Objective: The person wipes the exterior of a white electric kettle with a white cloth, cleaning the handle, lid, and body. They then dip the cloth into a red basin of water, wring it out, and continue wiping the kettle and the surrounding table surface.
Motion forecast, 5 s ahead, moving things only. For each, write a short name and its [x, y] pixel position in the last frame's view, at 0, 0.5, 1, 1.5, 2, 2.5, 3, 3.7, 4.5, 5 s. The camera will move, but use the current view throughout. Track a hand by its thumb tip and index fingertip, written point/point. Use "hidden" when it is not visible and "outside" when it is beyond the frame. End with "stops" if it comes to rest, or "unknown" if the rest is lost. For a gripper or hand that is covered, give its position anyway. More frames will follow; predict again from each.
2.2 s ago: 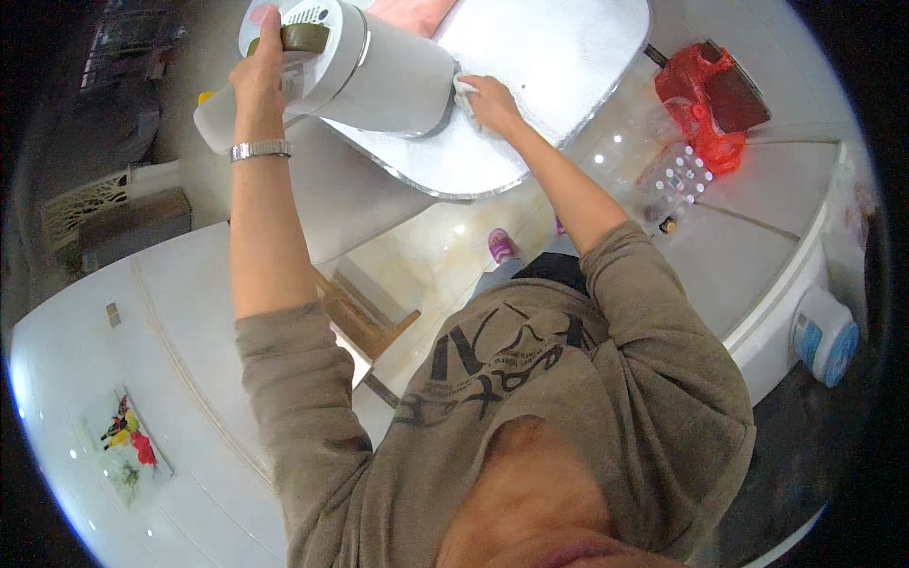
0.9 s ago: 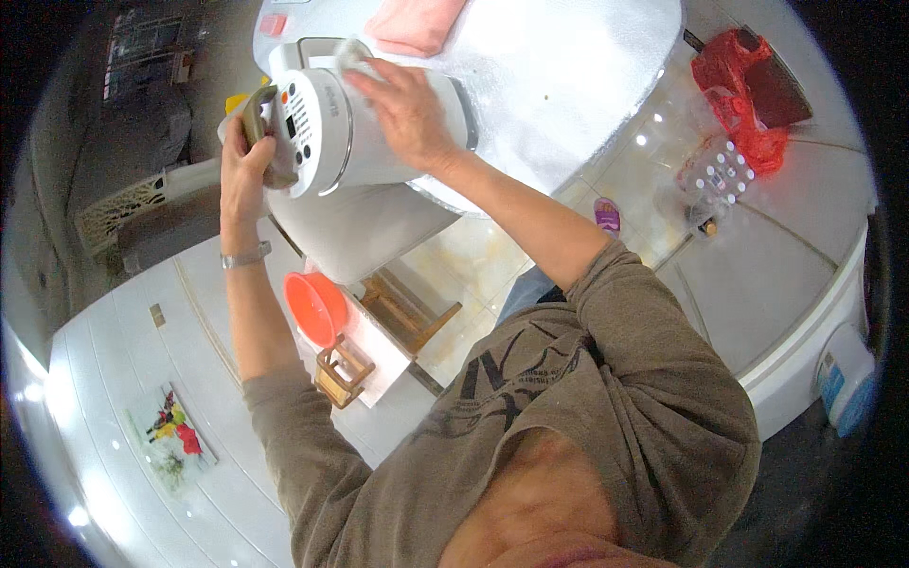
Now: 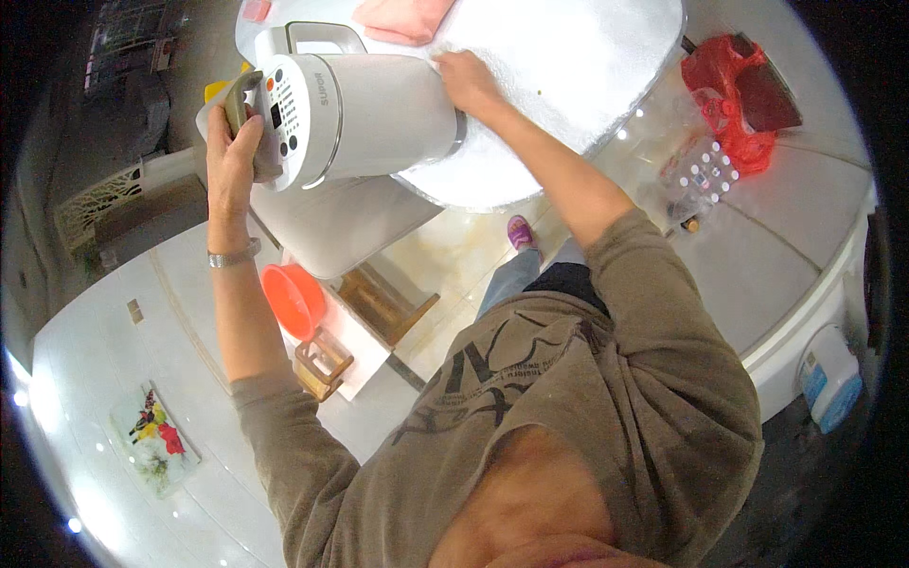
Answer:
white electric kettle: [341, 116] [346, 128] [339, 130] [339, 131] [356, 134] [350, 189] [344, 215] [279, 215] stops
white cloth: [440, 60] [468, 76] [474, 116] [510, 102] [548, 56] [543, 132] [508, 163] [450, 170] [333, 267] [307, 288]
left hand: [252, 118]/[247, 99] [255, 114]/[249, 95] [254, 107]/[244, 89] [252, 103]/[243, 84] [255, 88]/[252, 76] [258, 101]/[252, 81] [241, 99]/[233, 78] [308, 284]/[303, 265] [337, 295]/[334, 270] [321, 305]/[330, 294]
right hand: [444, 56]/[437, 52] [459, 89]/[452, 67] [484, 118]/[476, 106] [499, 139]/[479, 119] [563, 82]/[539, 64] [545, 160]/[546, 120] [479, 194]/[477, 160] [449, 183]/[433, 174] [310, 241]/[305, 241] [285, 272]/[283, 268]

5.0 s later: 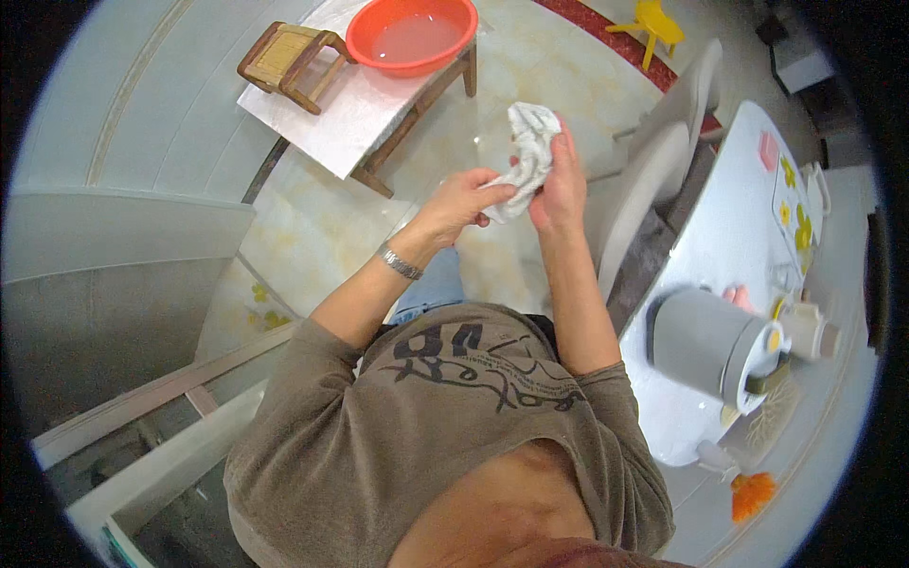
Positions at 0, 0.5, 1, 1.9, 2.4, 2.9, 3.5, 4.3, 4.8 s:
white cloth: [525, 156] [405, 54] [406, 24] [421, 65] [406, 51] [413, 56] [417, 57] [409, 58] [418, 41]
left hand: [509, 186]/[510, 187] [365, 56]/[374, 54] [347, 31]/[353, 31] [406, 78]/[390, 78] [403, 51]/[414, 51] [403, 63]/[394, 74] [399, 68]/[415, 63] [396, 68]/[400, 72] [409, 30]/[416, 36]
right hand: [561, 135]/[550, 113] [453, 31]/[451, 28] outside [437, 56]/[435, 43] [404, 38]/[409, 45] [440, 44]/[439, 37] [398, 54]/[404, 58] [426, 55]/[427, 48] [421, 33]/[413, 39]

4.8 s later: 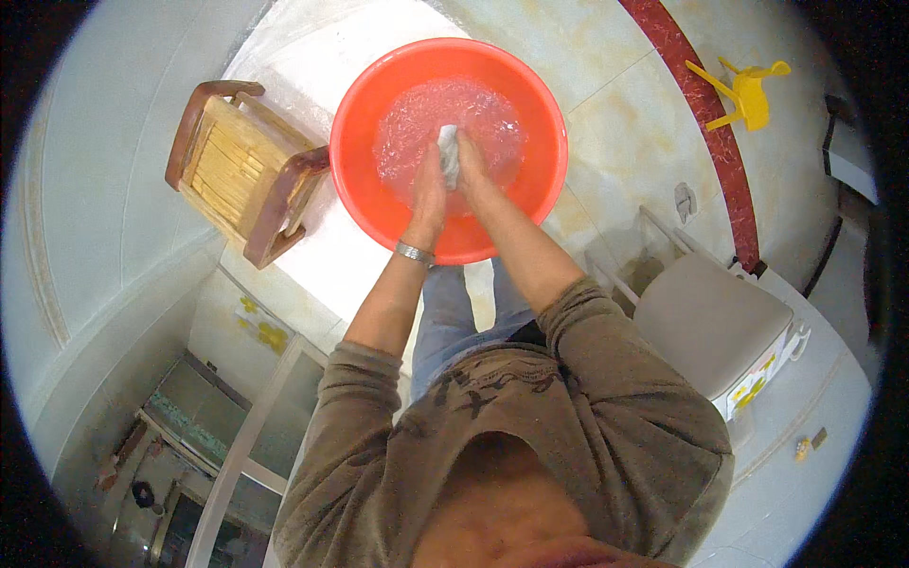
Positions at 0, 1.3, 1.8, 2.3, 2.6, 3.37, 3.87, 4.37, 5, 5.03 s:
white cloth: [449, 153] hidden [379, 171] [357, 191] [393, 197] [668, 75] [816, 129] [849, 183] [864, 229] [864, 231]
red plastic basin: [449, 151] [449, 151] [448, 150] [444, 150] [487, 159] [762, 158] [826, 205] [841, 234] [853, 267] [854, 268]
left hand: [438, 146]/[448, 137] [476, 136]/[468, 129] [363, 156]/[372, 156] [352, 174]/[354, 172] [376, 175]/[376, 166] [686, 45]/[677, 57] [827, 120]/[821, 123] [855, 177]/[851, 180] [869, 229]/[866, 229] [869, 231]/[866, 231]
right hand: [455, 127]/[440, 132] [465, 129]/[458, 137] [483, 154]/[475, 146] [538, 164]/[554, 160] [579, 171]/[584, 169] [792, 226]/[790, 220] [825, 272]/[823, 268] [830, 294]/[828, 289] [840, 311]/[837, 308] [841, 312]/[838, 309]

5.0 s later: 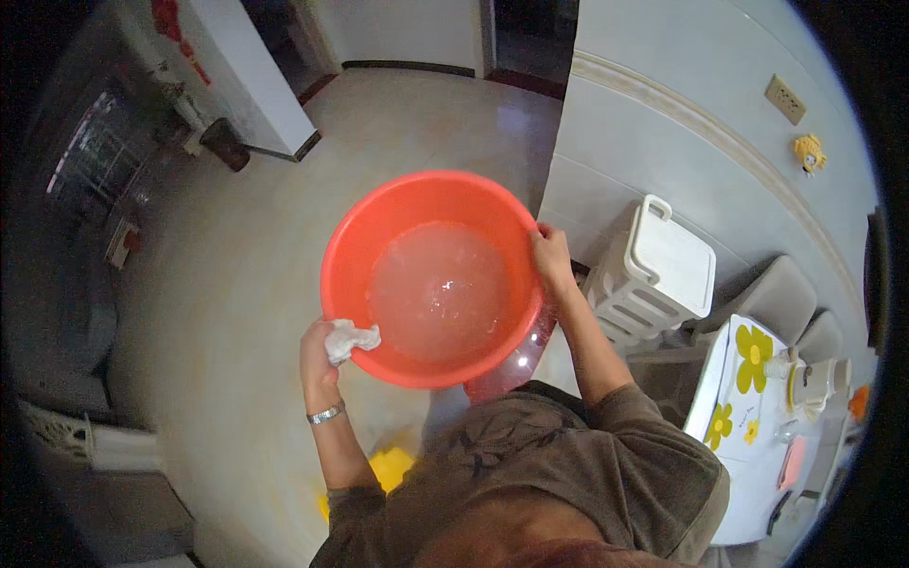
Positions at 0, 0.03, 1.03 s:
white cloth: [349, 339] [348, 321] [410, 68]
red plastic basin: [433, 278] [429, 263] [463, 63]
left hand: [329, 323]/[336, 315] [328, 304]/[335, 297] [403, 58]/[408, 62]
right hand: [532, 232]/[529, 231] [528, 219]/[525, 220] [524, 60]/[525, 66]

